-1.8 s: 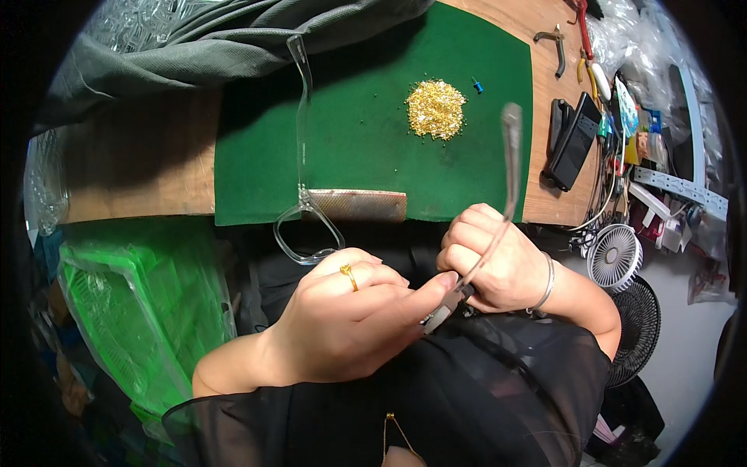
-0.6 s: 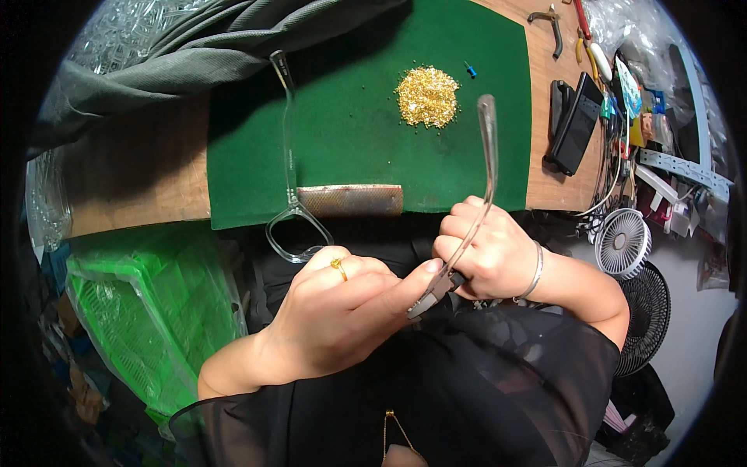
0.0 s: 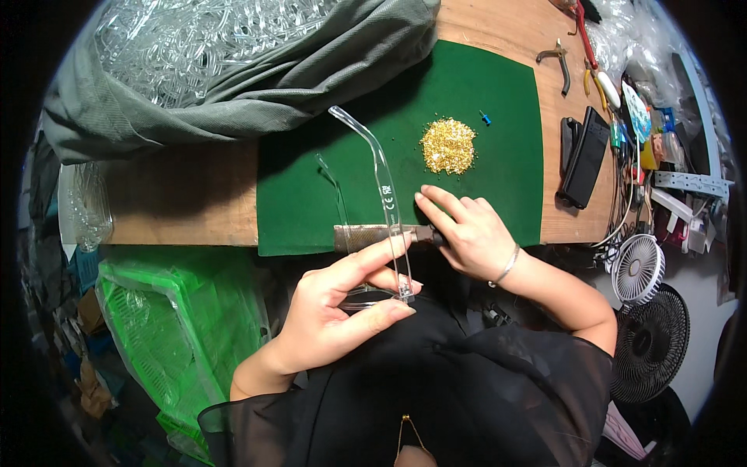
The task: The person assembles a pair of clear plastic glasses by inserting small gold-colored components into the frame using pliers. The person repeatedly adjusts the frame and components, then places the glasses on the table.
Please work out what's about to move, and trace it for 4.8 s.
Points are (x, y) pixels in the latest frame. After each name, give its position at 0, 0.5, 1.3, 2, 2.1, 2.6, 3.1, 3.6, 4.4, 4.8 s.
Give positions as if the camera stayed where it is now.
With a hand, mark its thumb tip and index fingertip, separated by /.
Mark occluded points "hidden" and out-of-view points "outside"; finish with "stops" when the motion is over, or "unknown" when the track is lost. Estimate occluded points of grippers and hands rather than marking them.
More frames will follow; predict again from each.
clear plastic glasses frame: (379, 251) (355, 235) (381, 257) (370, 261) (369, 260) (375, 264) (379, 264) (368, 262) (378, 262) (374, 269)
black-handled pliers: (431, 236) (457, 181) (509, 268) (507, 292) (507, 289) (507, 290) (472, 290) (471, 303) (479, 280) (478, 262)
left hand: (406, 312)/(402, 233) (402, 316)/(378, 230) (440, 311)/(433, 235) (444, 314)/(441, 242) (444, 314)/(441, 242) (441, 321)/(443, 246) (441, 337)/(445, 269) (433, 329)/(454, 285) (438, 337)/(444, 266) (435, 325)/(436, 249)
right hand: (443, 241)/(425, 200) (456, 187)/(462, 178) (454, 277)/(464, 266) (450, 300)/(452, 284) (449, 297)/(452, 285) (451, 303)/(453, 286) (459, 289)/(453, 270) (466, 289)/(455, 274) (467, 286)/(462, 267) (446, 293)/(441, 284)

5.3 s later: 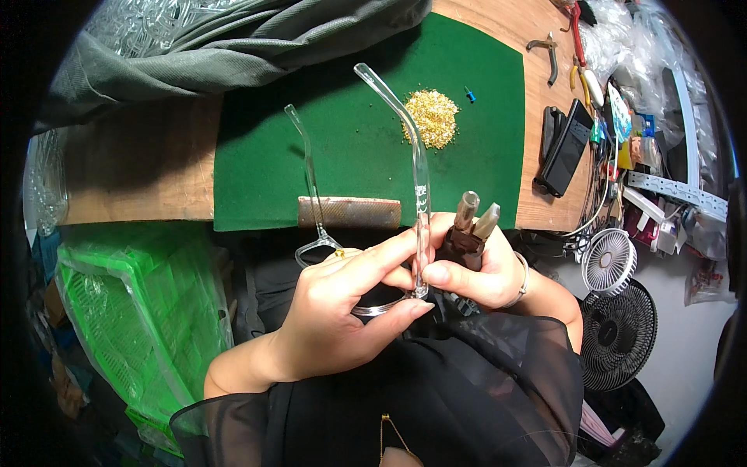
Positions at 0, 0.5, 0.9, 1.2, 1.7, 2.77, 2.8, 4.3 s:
clear plastic glasses frame: (341, 249) (336, 249) (342, 253) (344, 253) (342, 253) (328, 246) (330, 246) (356, 209)
black-handled pliers: (463, 243) (462, 250) (462, 241) (472, 249) (441, 283) (442, 284) (443, 285) (489, 188)
left hand: (412, 308)/(422, 226) (415, 297)/(419, 220) (417, 306)/(422, 223) (413, 319)/(416, 231) (410, 329)/(422, 256) (398, 321)/(437, 268) (399, 321)/(438, 267) (378, 307)/(388, 178)
right hand: (422, 275)/(422, 264) (417, 271)/(417, 260) (422, 271)/(419, 265) (429, 274)/(426, 262) (441, 282)/(431, 259) (437, 285)/(435, 261) (437, 285)/(433, 259) (443, 207)/(443, 191)

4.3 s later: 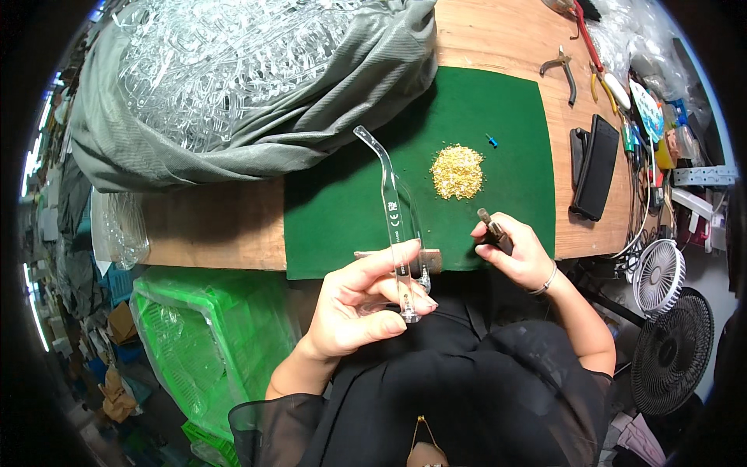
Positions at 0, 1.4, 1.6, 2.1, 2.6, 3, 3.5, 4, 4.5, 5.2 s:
clear plastic glasses frame: (406, 257) (312, 267) (274, 235) (257, 234) (260, 247) stops
clear plastic glasses frame: hidden hidden hidden hidden hidden (318, 13) (269, 191) (394, 210) (374, 232) (380, 256)
black-handled pliers: (496, 235) (536, 180) (540, 131) (532, 143) stops
brown pliers with amber and white jaws: (564, 68) (564, 68) (564, 68) (573, 66) (544, 72) (497, 226) (552, 254) (537, 273) (479, 202) (506, 217)
left hand: (399, 333)/(410, 238) (322, 306)/(315, 285) (312, 247)/(302, 235) (292, 252)/(268, 221) (331, 169)/(322, 135) (307, 4)/(300, 6) (179, 197)/(239, 150) (391, 290)/(358, 247) (411, 340)/(390, 267) (435, 318)/(406, 228)
right hand: (479, 250)/(479, 236) (508, 192)/(511, 176) (524, 142)/(543, 136) (541, 61)/(569, 63) (551, 76)/(535, 79) (482, 247)/(479, 211) (529, 270)/(505, 266) (529, 319)/(491, 317) (480, 213)/(483, 202) (466, 238)/(474, 231)

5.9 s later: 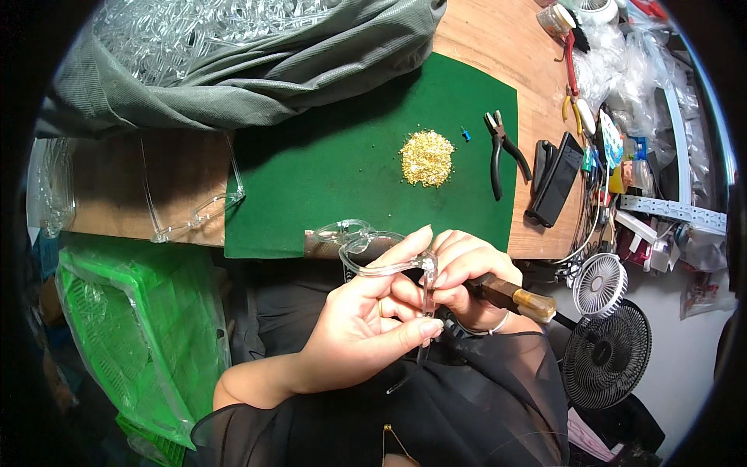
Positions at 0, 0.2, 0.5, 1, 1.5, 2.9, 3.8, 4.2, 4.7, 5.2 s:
clear plastic glasses frame: (364, 244) (364, 243) (365, 245) (362, 244) (367, 251) (361, 257) (368, 235) (385, 230) (385, 229) (398, 224)
brown pliers with amber and white jaws: (498, 292) (499, 287) (498, 284) (491, 302) (458, 292) (452, 308) (458, 301) (457, 314) (458, 311) (464, 309)
left hand: (427, 331)/(415, 232) (428, 332)/(415, 235) (426, 332)/(418, 238) (425, 336)/(420, 244) (419, 338)/(411, 247) (416, 337)/(410, 248) (419, 335)/(432, 262) (410, 333)/(455, 291) (405, 331)/(460, 292) (413, 328)/(451, 292)
right hand: (426, 302)/(438, 280) (425, 302)/(439, 282) (428, 306)/(437, 285) (424, 319)/(432, 291) (444, 317)/(443, 302) (433, 334)/(435, 325) (452, 305)/(447, 281) (448, 295)/(448, 279) stops

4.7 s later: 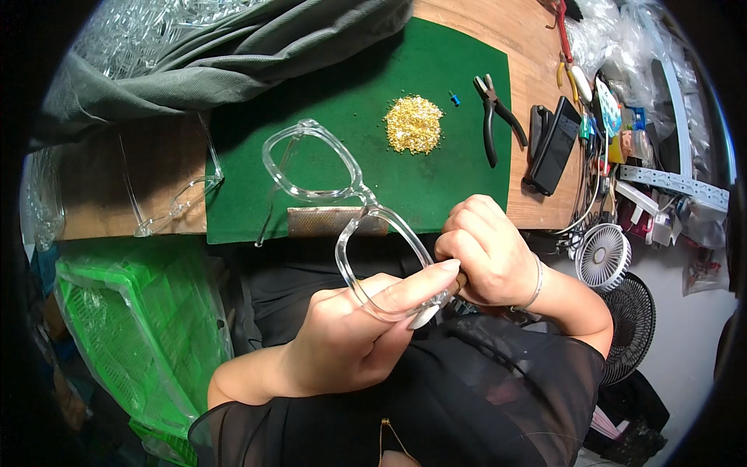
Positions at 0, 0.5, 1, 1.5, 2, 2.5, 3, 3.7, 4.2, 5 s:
clear plastic glasses frame: (368, 198) (382, 192) (321, 191) (320, 174) (304, 192) (327, 186) (344, 191) (361, 196) (329, 195) (303, 207)
black-handled pliers: (493, 109) (493, 109) (493, 109) (493, 109) (491, 104) (449, 256) (438, 282) (442, 285) (438, 236) (399, 203)
brown pliers with amber and white jaws: (449, 287) (455, 286) (486, 182) (516, 53) (508, 56) stops
left hand: (398, 311)/(454, 264) (407, 307)/(445, 265) (377, 298)/(389, 249) (386, 288)/(381, 218) (387, 278)/(360, 186) (399, 303)/(402, 229) (382, 307)/(430, 260) (386, 310)/(433, 266) (393, 298)/(410, 243) (356, 297)/(344, 221)
right hand: (442, 266)/(445, 248) (441, 269)/(449, 254) (474, 197)/(471, 167) (499, 59)/(519, 50) (477, 118)/(510, 102) (446, 264)/(441, 226) (430, 279)/(418, 245) (429, 284)/(434, 255) (432, 260)/(426, 221) (420, 205)/(401, 174)

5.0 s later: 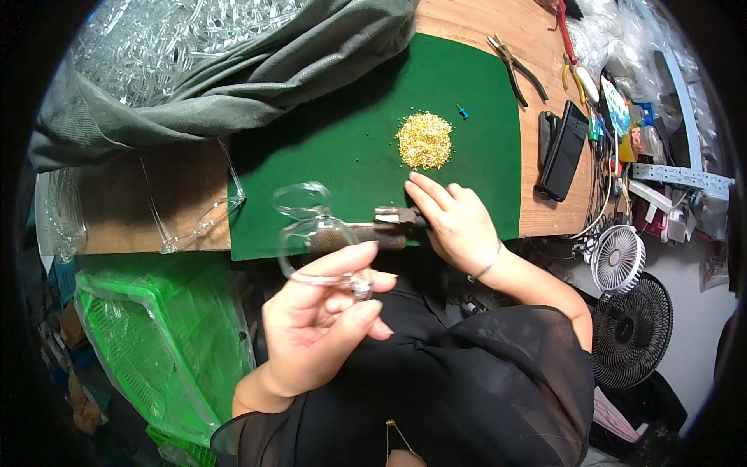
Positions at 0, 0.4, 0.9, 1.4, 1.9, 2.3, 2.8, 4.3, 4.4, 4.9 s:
clear plastic glasses frame: (319, 228) (307, 239) (316, 228) (325, 224) (349, 241) (353, 243) (354, 241) (357, 248) stops
black-handled pliers: (412, 217) (431, 170) (431, 170) (448, 185) (475, 296) (480, 294) (484, 291) (473, 299) (473, 299) (476, 293)
left hand: (370, 309)/(357, 239) (392, 311)/(329, 213) (384, 283)/(332, 199) (409, 299)/(375, 207) (425, 321)/(407, 232) (427, 325)/(412, 235) (425, 326)/(410, 237) (424, 338)/(415, 243) stops
right hand: (432, 217)/(412, 189) (430, 182)/(436, 169) (426, 179)/(430, 167) (429, 200)/(432, 191) (420, 292)/(428, 279) (423, 298)/(432, 281) (428, 302)/(436, 285) (421, 315)/(432, 293) stops

